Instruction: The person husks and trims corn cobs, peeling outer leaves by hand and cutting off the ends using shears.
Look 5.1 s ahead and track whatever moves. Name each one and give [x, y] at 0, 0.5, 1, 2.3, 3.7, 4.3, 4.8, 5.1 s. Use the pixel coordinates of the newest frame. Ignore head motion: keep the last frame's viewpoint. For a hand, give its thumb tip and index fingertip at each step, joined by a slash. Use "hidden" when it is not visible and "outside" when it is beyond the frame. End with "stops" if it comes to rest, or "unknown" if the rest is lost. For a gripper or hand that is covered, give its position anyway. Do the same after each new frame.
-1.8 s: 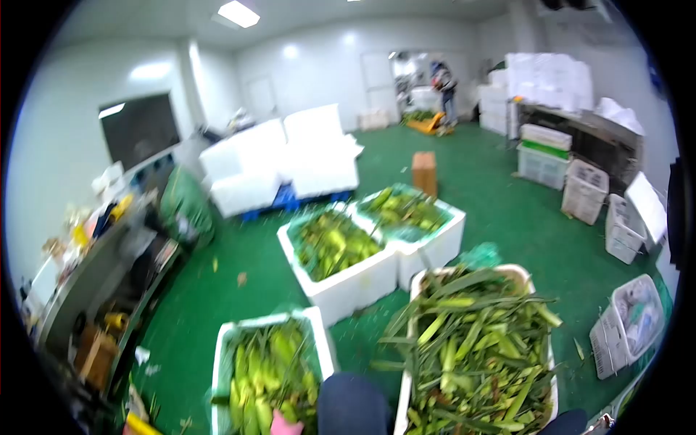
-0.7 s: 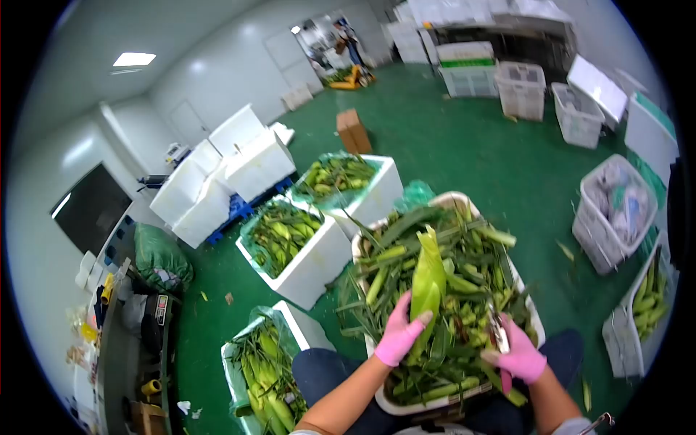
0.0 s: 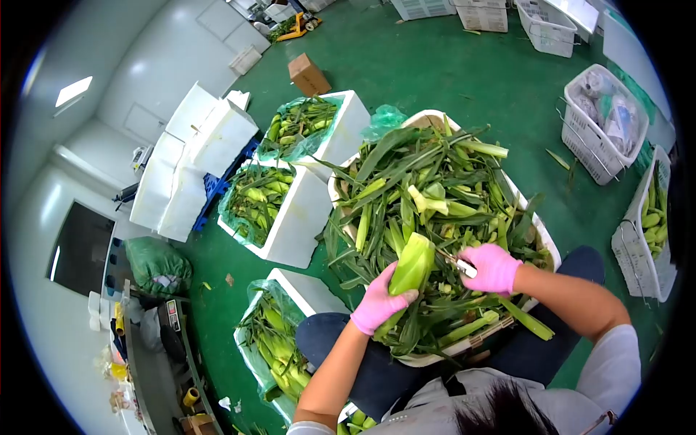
pink-handled shears: [460, 265] [452, 301] [447, 302] [462, 303] [470, 273] [367, 312] [424, 349] [424, 360]
green corn cob: [407, 277] [341, 253] [357, 296] [395, 285] [435, 283] [316, 356] hidden hidden
left hand: [418, 295]/[408, 262] [345, 263]/[325, 239] [364, 314]/[334, 281] [370, 278]/[389, 272] [433, 286]/[427, 294] [341, 375]/[318, 350] outside [318, 373]/[313, 381]
right hand: [464, 277]/[463, 264] [444, 320]/[431, 292] [433, 326]/[430, 306] [456, 328]/[453, 302] [451, 293]/[450, 275] [368, 320]/[351, 291] [418, 336]/[410, 336] [421, 370]/[414, 360]

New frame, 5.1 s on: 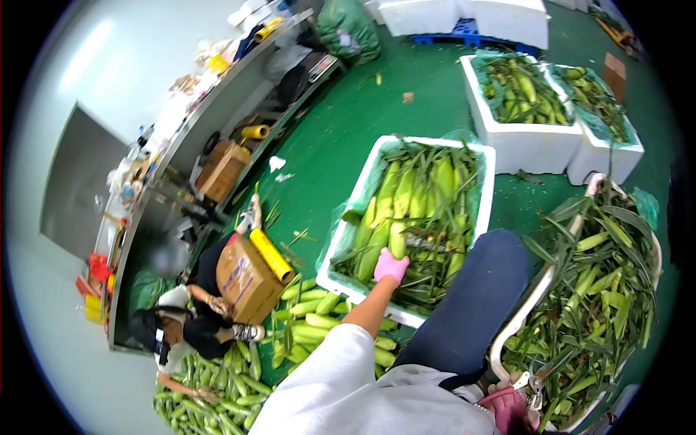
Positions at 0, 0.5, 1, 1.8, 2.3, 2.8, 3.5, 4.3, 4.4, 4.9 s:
pink-handled shears: [520, 388] [583, 369] [587, 388] [588, 378] [589, 385] [581, 382] [575, 388] [532, 380] [537, 380] [564, 379]
green corn cob: [397, 244] [579, 294] [601, 371] [626, 370] [616, 331] [605, 338] [592, 303] hidden hidden hidden
green corn cob: [373, 249] hidden hidden hidden hidden hidden hidden [379, 242] [381, 240] [456, 196]
left hand: [406, 258]/[389, 256] [532, 337]/[553, 272] [582, 378]/[575, 362] [614, 379]/[641, 334] [612, 334]/[613, 317] [607, 331]/[602, 327] [588, 319]/[581, 275] [372, 260]/[361, 249] [381, 259]/[365, 251] [458, 240]/[435, 202]
right hand: [514, 394]/[508, 374] [561, 388]/[589, 345] [578, 397]/[590, 378] [582, 386]/[582, 366] [578, 390]/[582, 379] [574, 385]/[585, 371] [568, 389]/[567, 379] [510, 367]/[508, 355] [506, 359]/[505, 347] [535, 361]/[540, 337]

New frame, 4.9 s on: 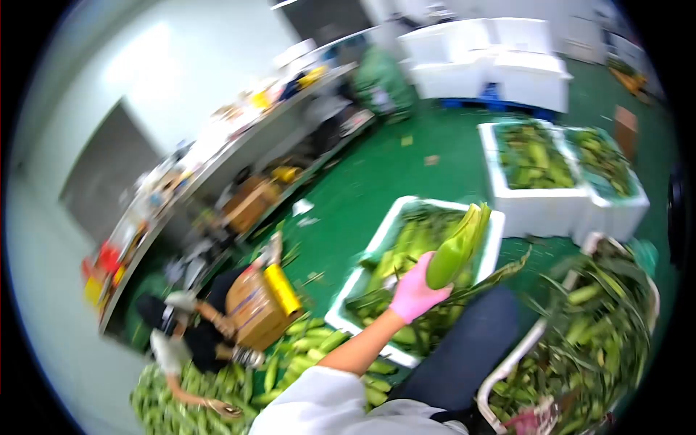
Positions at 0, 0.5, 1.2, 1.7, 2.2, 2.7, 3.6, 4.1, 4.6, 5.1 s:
pink-handled shears: [544, 414] [576, 423] hidden outside [574, 434] [562, 433] outside outside [523, 430] [511, 414]
green corn cob: [455, 252] [596, 385] [590, 391] [605, 283] [588, 402] [589, 377] [560, 397] [538, 413] [332, 336] hidden
left hand: [452, 287]/[436, 256] [566, 384]/[600, 366] [571, 408]/[596, 376] [600, 308]/[604, 287] [580, 391]/[601, 382] [573, 404]/[590, 364] [552, 409]/[565, 392] [538, 406]/[540, 412] [341, 335]/[335, 331] [412, 257]/[415, 252]
right hand: [513, 395]/[522, 378] [568, 425]/[581, 408] unknown

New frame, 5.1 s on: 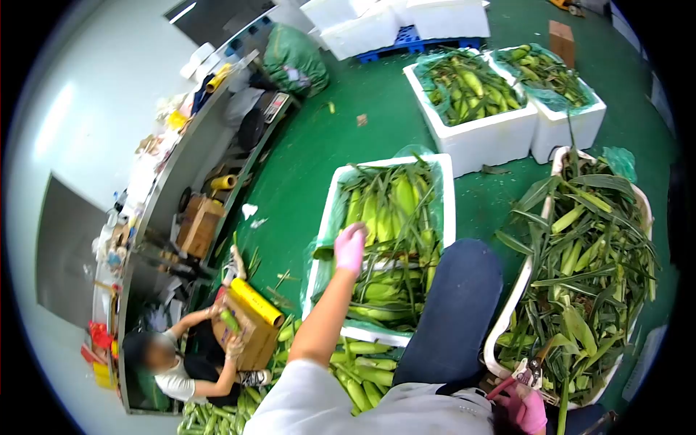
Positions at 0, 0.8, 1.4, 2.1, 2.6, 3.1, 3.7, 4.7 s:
pink-handled shears: [522, 377] [578, 367] [594, 375] [611, 326] [598, 364] [590, 363] [565, 378] [503, 375]
green corn cob: hidden [514, 240] [586, 358] [583, 311] [604, 293] [601, 321] [552, 284] hidden
left hand: [359, 233]/[362, 226] [504, 278]/[505, 244] [578, 378]/[587, 335] [583, 318]/[583, 308] [607, 313]/[605, 267] [608, 337]/[606, 302] [546, 287]/[559, 269] [287, 331]/[294, 324]
right hand: [519, 390]/[512, 373] [559, 392]/[569, 346] [586, 384]/[593, 369] [604, 343]/[615, 332] [604, 369]/[590, 360] [578, 370]/[582, 355] [542, 397]/[557, 365] [501, 401]/[486, 390]

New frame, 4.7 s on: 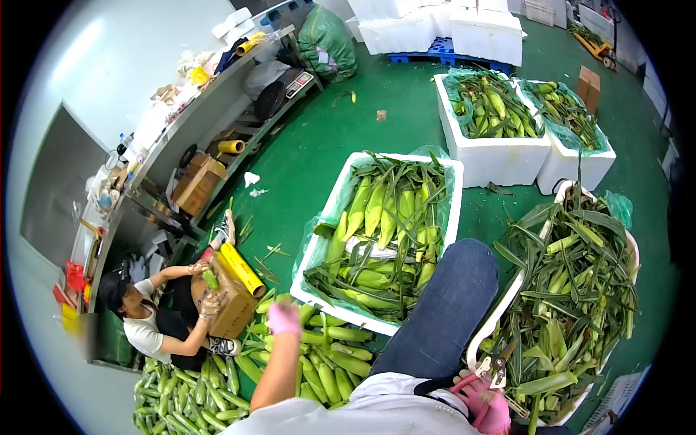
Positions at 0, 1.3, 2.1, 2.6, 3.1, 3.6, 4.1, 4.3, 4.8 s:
pink-handled shears: [488, 371] [580, 380] [556, 389] [593, 401] [576, 396] [583, 395] [581, 380] [576, 385] [599, 391]
green corn cob: hidden [569, 334] [551, 364] [556, 362] [576, 333] [589, 307] [577, 348] [567, 357] [583, 379]
left hand: [275, 300]/[282, 294] [552, 354]/[539, 354] [548, 363]/[526, 375] [556, 353]/[533, 374] [564, 340]/[572, 329] [590, 303]/[596, 301] [570, 365]/[582, 338] [568, 365]/[562, 357] [580, 385]/[584, 363]
right hand: [485, 395]/[469, 385] [564, 395]/[590, 360] [546, 404]/[560, 380] [584, 398]/[600, 382] [560, 397]/[575, 385] [574, 394]/[584, 389] [568, 389]/[586, 364] [566, 394]/[577, 375] [587, 390]/[602, 377]

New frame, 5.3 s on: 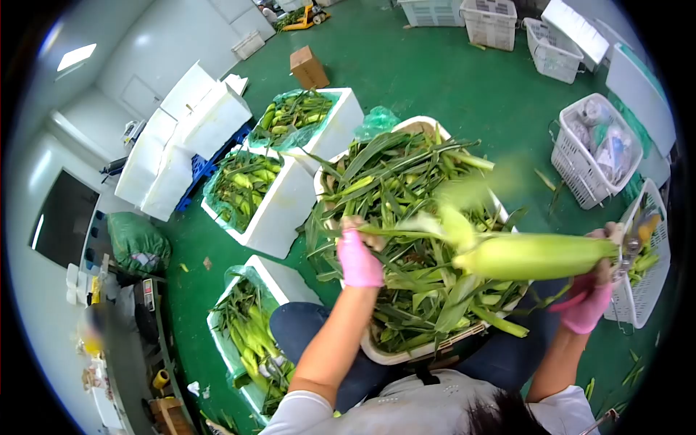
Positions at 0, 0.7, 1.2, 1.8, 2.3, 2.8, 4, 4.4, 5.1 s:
pink-handled shears: [617, 266] [469, 246] [448, 210] [411, 277] [478, 222] [433, 325] [459, 345] [460, 322] [439, 305]
green corn cob: [535, 257] [417, 276] [246, 380] hidden hidden hidden hidden hidden hidden
green corn cob: hidden hidden hidden [256, 328] [260, 317] [241, 373] [399, 343] [413, 331] [395, 280]
left hand: [343, 217]/[361, 224] [428, 295]/[425, 262] [232, 383]/[244, 372] [269, 417]/[253, 414] [280, 322]/[260, 315] [244, 380]/[258, 361] [384, 369]/[393, 325] [393, 351]/[417, 320] [365, 277]/[375, 263]
right hand: [600, 264]/[604, 229] [444, 277]/[450, 244] [430, 234]/[430, 215] [412, 279]/[409, 264] [456, 230]/[457, 189] [408, 343]/[405, 326] [460, 376]/[442, 346] [457, 351]/[450, 335] [422, 316]/[444, 279]

